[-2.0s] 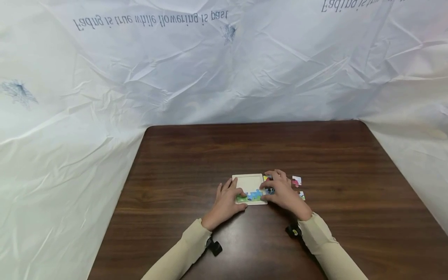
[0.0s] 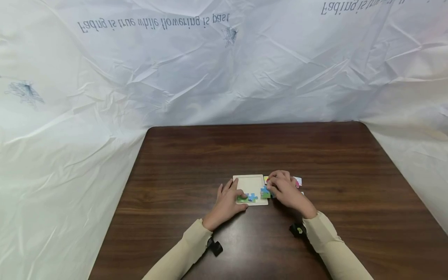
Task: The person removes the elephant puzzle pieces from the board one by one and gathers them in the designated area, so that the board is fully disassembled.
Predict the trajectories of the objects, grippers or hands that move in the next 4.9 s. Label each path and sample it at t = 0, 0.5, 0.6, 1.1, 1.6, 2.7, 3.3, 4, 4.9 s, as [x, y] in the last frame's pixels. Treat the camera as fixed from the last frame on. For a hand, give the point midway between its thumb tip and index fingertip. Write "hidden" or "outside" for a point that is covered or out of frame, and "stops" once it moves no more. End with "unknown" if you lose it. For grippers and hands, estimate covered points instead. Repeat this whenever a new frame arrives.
blue and green corner puzzle piece: [265, 194] [273, 193] [276, 193] [286, 195] [294, 200] [303, 210] stops
right hand: [271, 191] [281, 191] [283, 191] [294, 193] [301, 198] [308, 207] [307, 207] [296, 196] [266, 190]

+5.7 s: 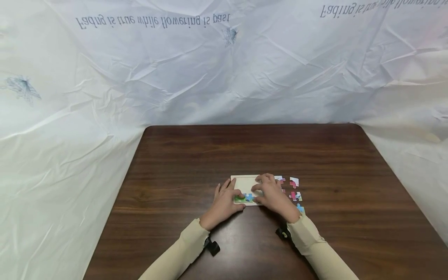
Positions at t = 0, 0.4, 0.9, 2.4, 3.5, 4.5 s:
blue and green edge puzzle piece: [249, 198] [249, 198] [249, 197] [258, 193] [276, 198] [284, 205]
right hand: [254, 197] [254, 198] [255, 199] [267, 196] [284, 201] [294, 208]

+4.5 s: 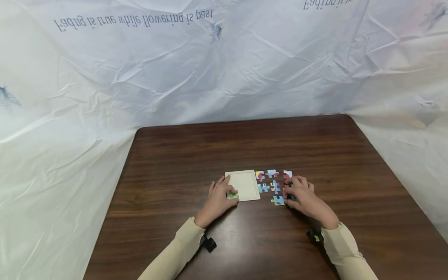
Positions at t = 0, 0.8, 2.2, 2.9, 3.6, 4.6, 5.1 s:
green corner puzzle piece: [233, 196] [233, 196] [233, 196] [233, 196] [233, 196] [238, 192] [245, 189]
right hand: [288, 203] [282, 198] [249, 194] [241, 194] [238, 193] [243, 191] [250, 189]

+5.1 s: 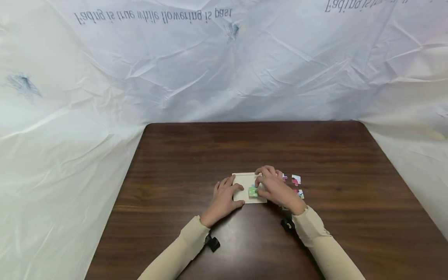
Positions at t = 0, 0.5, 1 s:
green corner puzzle piece: [253, 191] [262, 194] [271, 201]
right hand: [258, 191] [268, 193] [276, 201]

